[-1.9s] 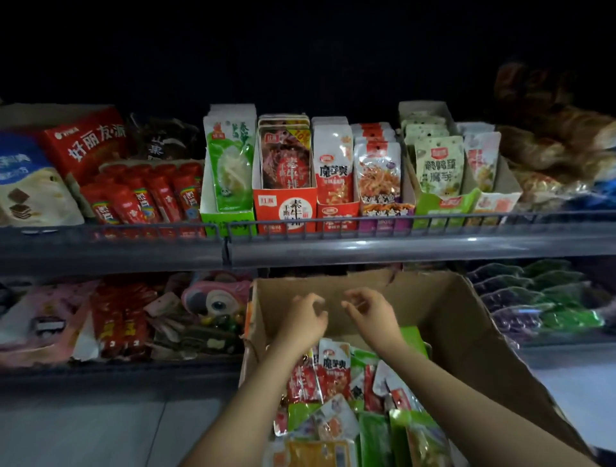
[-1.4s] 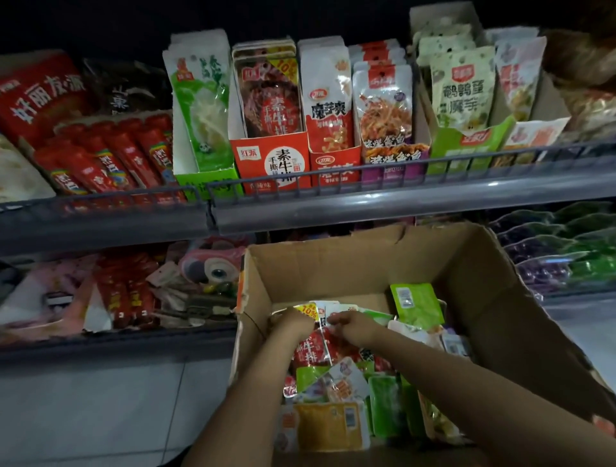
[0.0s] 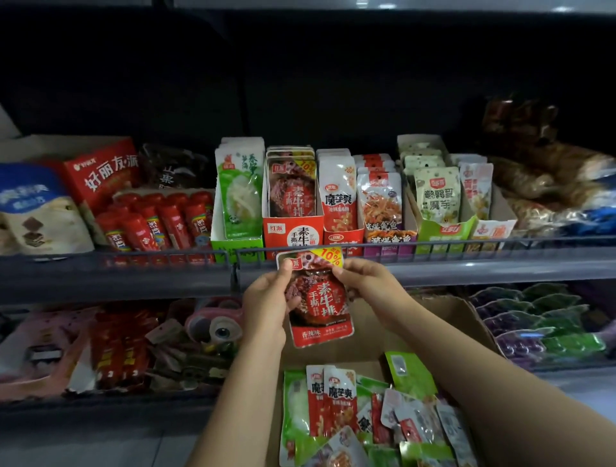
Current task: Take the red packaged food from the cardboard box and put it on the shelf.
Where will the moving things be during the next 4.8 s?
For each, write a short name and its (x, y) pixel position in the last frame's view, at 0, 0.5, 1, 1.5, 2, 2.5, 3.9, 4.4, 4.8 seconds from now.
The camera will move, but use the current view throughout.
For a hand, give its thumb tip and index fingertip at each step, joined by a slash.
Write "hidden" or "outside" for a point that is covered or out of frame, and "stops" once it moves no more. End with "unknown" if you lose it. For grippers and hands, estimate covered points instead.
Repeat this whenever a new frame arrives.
dark red vegetarian steak packet: (316, 297) (313, 207) (288, 153) (290, 192) (290, 192) (291, 192) stops
white and orange crispy snack packet: (339, 452) (339, 452) (339, 452) (339, 452) (339, 452) (339, 452) (339, 452) (340, 451) (363, 366)
left hand: (288, 259)/(292, 274) (276, 228)/(265, 202) (278, 237)/(268, 204) (279, 237)/(269, 205) (278, 238)/(267, 204) (275, 238)/(264, 201) (363, 397)/(361, 394) (350, 428)/(345, 423) (354, 335)/(353, 337)
right hand: (332, 268)/(329, 276) (334, 181)/(329, 188) (304, 123)/(304, 129) (302, 182)/(306, 170) (307, 181)/(311, 156) (304, 177)/(310, 152) (384, 414)/(379, 405) (374, 436)/(369, 432) (379, 348)/(379, 360)

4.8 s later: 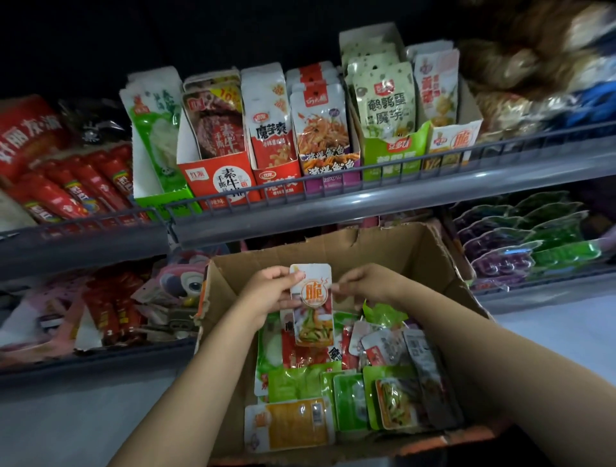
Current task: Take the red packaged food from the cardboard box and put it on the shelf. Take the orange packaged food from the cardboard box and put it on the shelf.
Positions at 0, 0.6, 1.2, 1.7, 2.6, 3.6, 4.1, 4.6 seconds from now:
white and orange crispy snack packet: (312, 304) (394, 160) (458, 57) (457, 65) (442, 96) (444, 89) stops
left hand: (304, 275)/(304, 278) (365, 124)/(362, 128) (440, 9)/(426, 23) (446, 21)/(439, 29) (427, 56)/(426, 50) (350, 261)/(350, 250) (350, 327)/(350, 321) (357, 325)/(357, 326)
right hand: (328, 286)/(331, 296) (422, 190)/(420, 210) (463, 147)/(481, 105) (455, 155)/(477, 109) (452, 164)/(471, 111) (376, 273)/(369, 247) (377, 331)/(372, 316) (374, 325)/(371, 319)

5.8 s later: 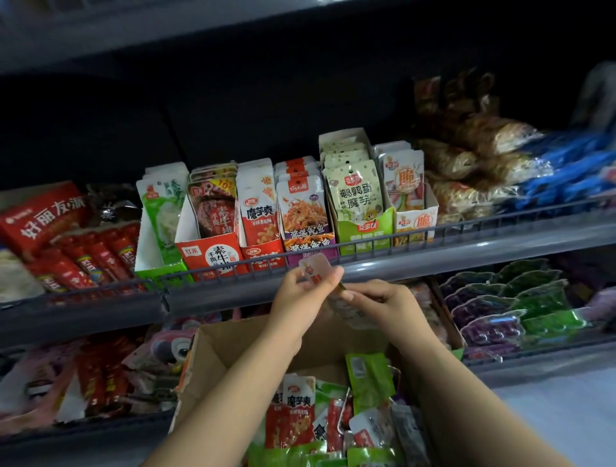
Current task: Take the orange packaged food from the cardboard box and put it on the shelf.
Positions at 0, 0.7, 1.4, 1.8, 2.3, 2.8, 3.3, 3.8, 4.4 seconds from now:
white and pink vegetable snack packet: (332, 287) (364, 249) (406, 163) (413, 168) (406, 187) stops
left hand: (341, 263)/(318, 264) (339, 227)/(345, 216) (389, 130)/(387, 132) (400, 136)/(402, 137) (392, 168)/(396, 157) (375, 209)/(380, 198) (327, 326)/(330, 319) (297, 383)/(285, 374) (301, 396)/(294, 398)
right hand: (342, 294)/(339, 283) (371, 269)/(375, 251) (412, 233)/(427, 198) (410, 238)/(418, 202) (412, 242)/(417, 203) (386, 257)/(391, 221) (341, 331)/(339, 310) (336, 394)/(336, 377) (325, 402)/(327, 385)

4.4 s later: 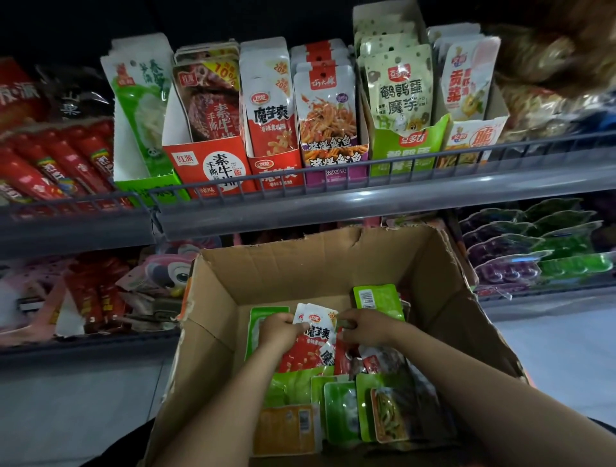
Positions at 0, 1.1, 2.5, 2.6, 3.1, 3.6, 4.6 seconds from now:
red and white konjac packet: (312, 337) (273, 312) (261, 99) (264, 108) (270, 108) stops
red and white konjac packet: (279, 342) (279, 342) (279, 342) (279, 342) (279, 342) (279, 342) (314, 350)
left hand: (308, 324)/(301, 325) (289, 276)/(283, 280) (240, 201)/(210, 144) (240, 200)/(212, 144) (251, 210)/(242, 170) (296, 271)/(304, 259) (298, 343)/(303, 341)
right hand: (335, 331)/(335, 315) (332, 286)/(331, 287) (265, 57)/(275, 60) (268, 75)/(279, 74) (283, 114)/(295, 83) (323, 263)/(320, 256) (330, 338)/(330, 342)

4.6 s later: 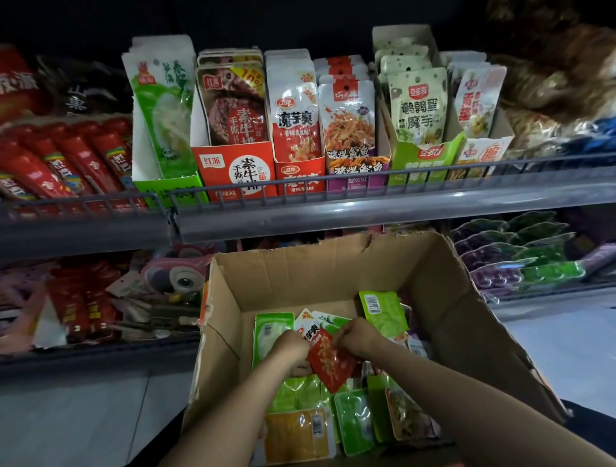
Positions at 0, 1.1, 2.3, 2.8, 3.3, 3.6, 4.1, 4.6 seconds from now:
red and white konjac packet: (324, 354) (319, 185) (298, 122) (298, 116) stops
green quail egg konjac packet: (383, 313) (383, 313) (383, 313) (383, 313) (380, 313) (379, 315) (368, 305) (357, 313)
left hand: (307, 348)/(313, 346) (290, 160)/(290, 166) (282, 95)/(276, 95) (329, 248)/(335, 249) (357, 314)/(359, 312) (367, 304)/(370, 309) (353, 288)/(355, 292) (330, 288)/(332, 295)
right hand: (338, 342)/(337, 346) (341, 159)/(336, 171) (324, 114)/(326, 106) (364, 260)/(362, 250) (385, 324)/(393, 313) (385, 321)/(391, 314) (391, 285)/(386, 296) (392, 276)/(383, 306)

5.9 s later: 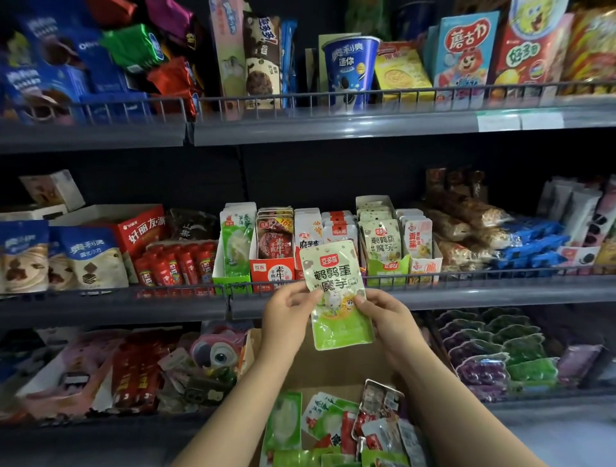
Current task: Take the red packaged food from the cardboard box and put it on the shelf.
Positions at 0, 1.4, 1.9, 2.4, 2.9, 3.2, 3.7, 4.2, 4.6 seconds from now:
green quail egg konjac packet: (337, 294) (386, 245) stops
dark red vegetarian steak packet: (377, 407) (377, 407) (377, 407) (377, 407) (377, 416) (369, 410) (346, 385) (341, 384) (340, 381)
left hand: (319, 289)/(309, 280) (371, 236)/(368, 241) (375, 265)/(375, 262) (356, 369)/(357, 368) (367, 402)/(365, 399) (358, 399)/(358, 391) (333, 376)/(332, 366) (326, 366)/(319, 375) (327, 357)/(318, 365)
right hand: (354, 299)/(350, 297) (405, 239)/(405, 239) (395, 266)/(395, 261) (382, 381)/(382, 373) (379, 412)/(379, 407) (380, 401)/(381, 399) (372, 372)/(367, 375) (377, 363)/(368, 384) (372, 368)/(364, 384)

